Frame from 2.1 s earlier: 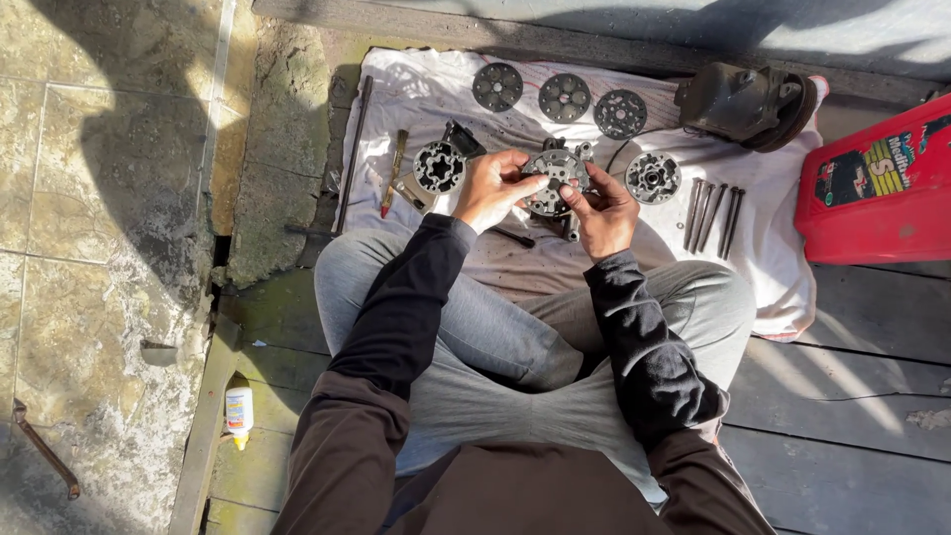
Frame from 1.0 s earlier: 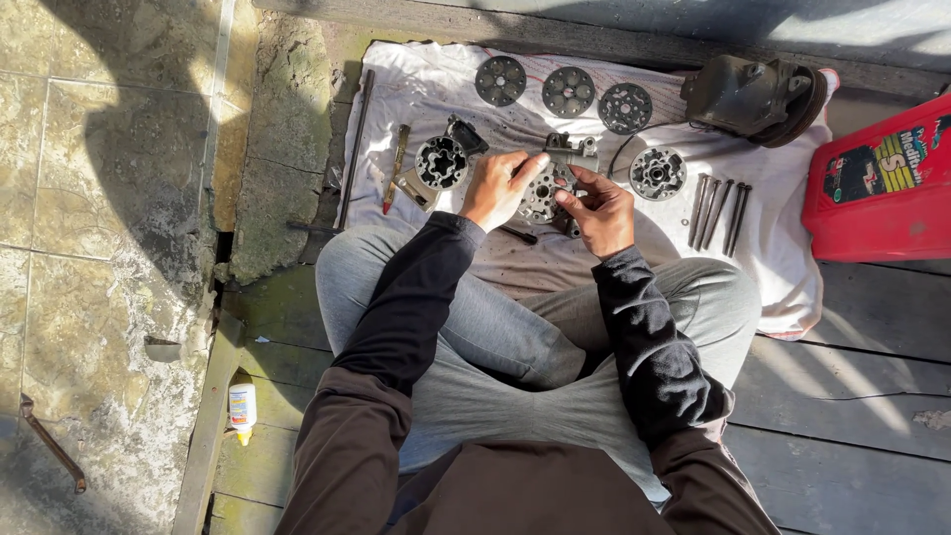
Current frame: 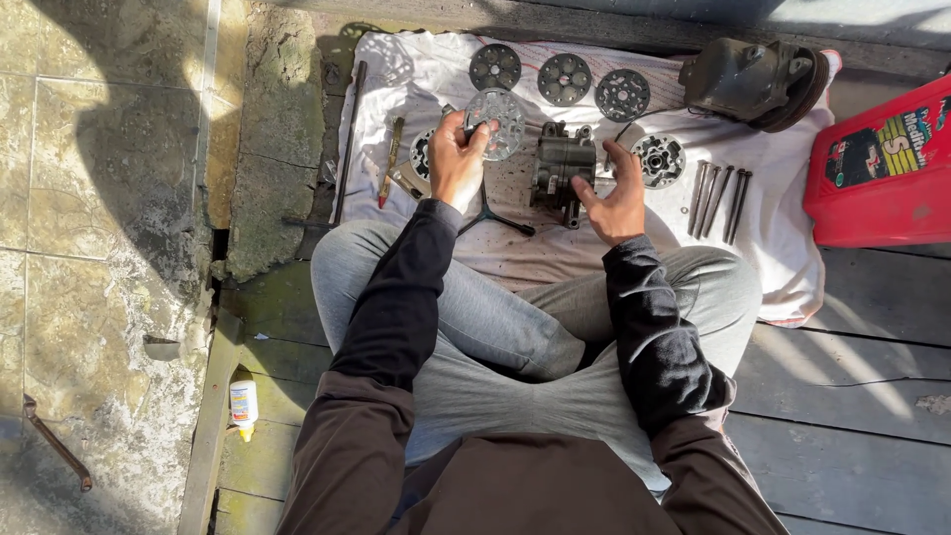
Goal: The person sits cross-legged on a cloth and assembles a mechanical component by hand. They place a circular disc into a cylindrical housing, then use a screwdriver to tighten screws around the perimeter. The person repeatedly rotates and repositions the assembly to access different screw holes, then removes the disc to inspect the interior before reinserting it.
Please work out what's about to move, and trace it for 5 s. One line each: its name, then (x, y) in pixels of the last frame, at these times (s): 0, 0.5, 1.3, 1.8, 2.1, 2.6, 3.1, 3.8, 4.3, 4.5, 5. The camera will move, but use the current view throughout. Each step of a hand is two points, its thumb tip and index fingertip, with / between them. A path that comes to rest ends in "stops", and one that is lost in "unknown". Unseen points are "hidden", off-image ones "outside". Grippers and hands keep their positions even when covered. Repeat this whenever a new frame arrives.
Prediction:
thin perforated metal disc: (495, 123) (495, 136) (503, 104) (503, 113) (500, 110) (506, 129) (492, 143) (501, 156) (500, 143) (512, 147) (530, 151)
left hand: (488, 127)/(483, 113) (474, 131)/(485, 129) (488, 136)/(485, 127) (476, 128)/(476, 126) (475, 123)/(475, 123) (489, 138)/(479, 135) (474, 152)/(455, 129) (480, 159)/(471, 152) (488, 166)/(479, 147) (495, 161)/(493, 148) (517, 167)/(508, 143)
right hand: (571, 177)/(606, 143) (522, 202)/(601, 143) (544, 186)/(616, 137) (573, 179)/(598, 149) (560, 180)/(607, 142) (538, 171)/(614, 131) (525, 188)/(597, 138) (519, 205)/(590, 149) (551, 187)/(617, 147) (562, 180)/(624, 145) (589, 184)/(603, 156)

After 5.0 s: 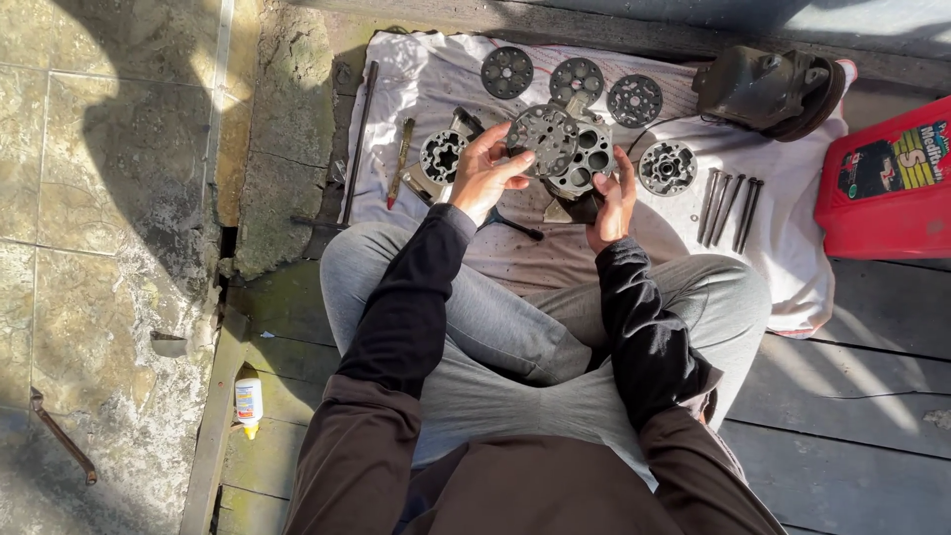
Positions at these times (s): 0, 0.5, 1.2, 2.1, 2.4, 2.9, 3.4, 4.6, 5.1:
thin perforated metal disc: (542, 141) (550, 150) (556, 153) (567, 159) (569, 158) (568, 164) (567, 164) (563, 163) (534, 144)
cylindrical metal housing with bores: (581, 159) (580, 166) (577, 174) (569, 169) stops
left hand: (529, 157)/(520, 133) (522, 154)/(520, 139) (525, 163)/(523, 144) (539, 172)/(535, 154) (541, 172)/(537, 154) (538, 173)/(534, 156) (537, 174)/(532, 155) (534, 173)/(530, 157) (506, 140)/(509, 120)
right hand: (601, 176)/(616, 149) (602, 183)/(614, 150) (594, 186)/(604, 149) (590, 189)/(601, 147) (595, 190)/(601, 145) (575, 213)/(604, 140) (565, 215)/(601, 142) (564, 207)/(592, 150) (577, 209)/(577, 164)

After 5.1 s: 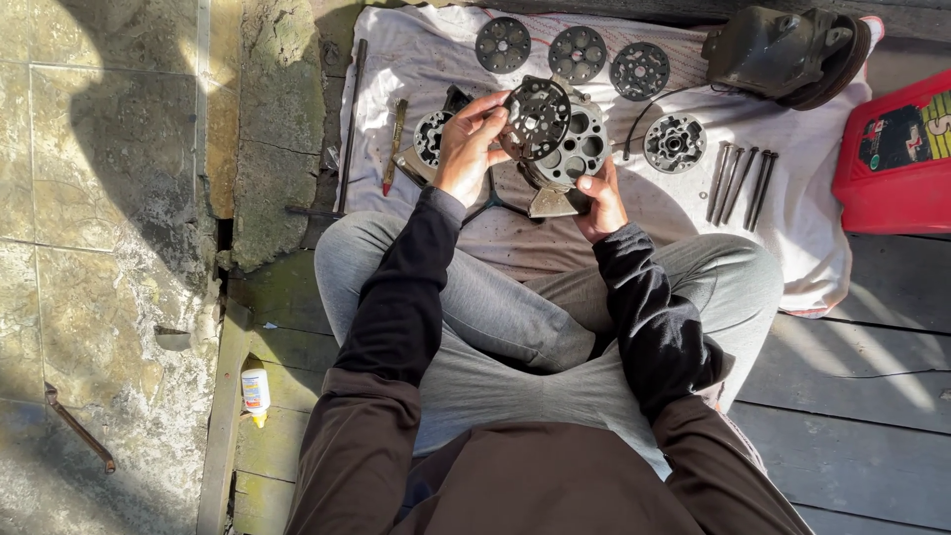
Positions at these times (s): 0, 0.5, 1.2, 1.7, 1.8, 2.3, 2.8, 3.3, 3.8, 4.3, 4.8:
thin perforated metal disc: (533, 119) (548, 134) (557, 137) (553, 129) (547, 136) (562, 143) (559, 144) (567, 147) stops
left hand: (503, 115)/(506, 93) (516, 130)/(517, 113) (522, 133)/(521, 116) (532, 146)/(528, 126) (524, 144)/(526, 130) (538, 148)/(532, 135) (537, 147)/(525, 137) (543, 151)/(534, 134) (542, 146)/(534, 130) (542, 141)/(532, 125) (547, 147)/(532, 122)
right hand: (581, 187)/(582, 138) (571, 181)/(569, 141) (591, 150)/(565, 141) (589, 154)/(590, 124) (589, 155)/(590, 125) (599, 152)/(588, 128) (599, 155)/(585, 133) (621, 155)/(577, 139) (613, 154)/(578, 138) (601, 155)/(580, 142) (593, 158)/(595, 127)

